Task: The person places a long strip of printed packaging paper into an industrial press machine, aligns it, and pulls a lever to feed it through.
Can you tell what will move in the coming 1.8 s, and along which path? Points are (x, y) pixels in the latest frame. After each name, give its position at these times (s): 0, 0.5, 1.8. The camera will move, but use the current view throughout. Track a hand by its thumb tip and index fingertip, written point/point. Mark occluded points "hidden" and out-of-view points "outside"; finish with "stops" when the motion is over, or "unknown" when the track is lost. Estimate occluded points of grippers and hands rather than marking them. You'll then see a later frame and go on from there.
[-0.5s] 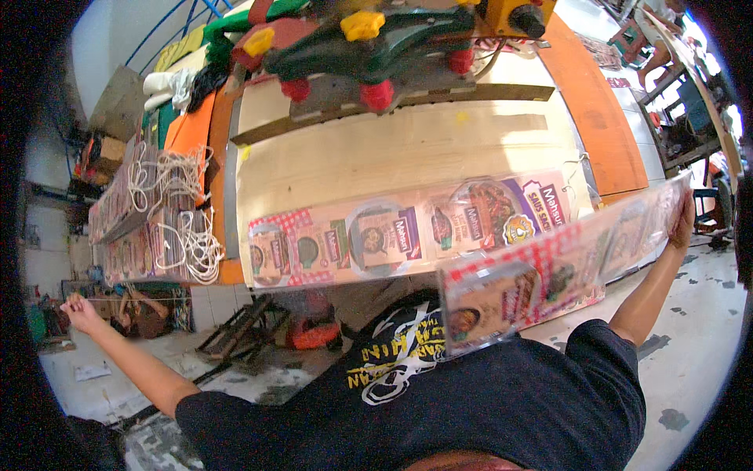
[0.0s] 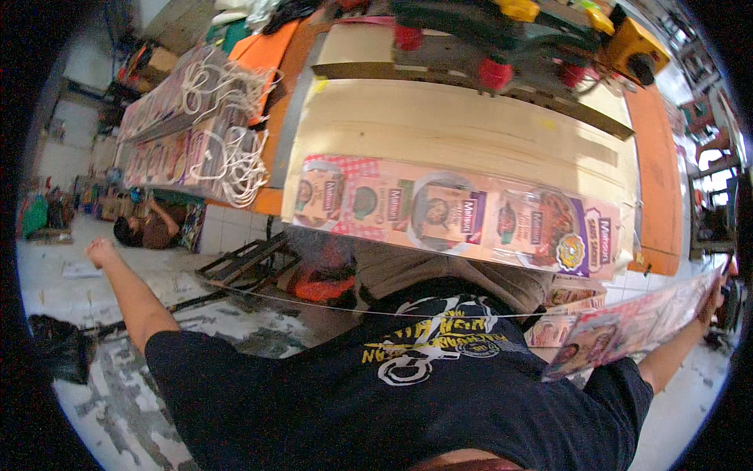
printed packaging strip in clear plastic: (635, 320) (672, 269) (585, 308)
left hand: (99, 251)/(98, 245) (74, 259)/(80, 260) (271, 203)/(263, 186)
right hand: (720, 276)/(717, 269) (727, 261)/(729, 250) (623, 237)/(631, 228)

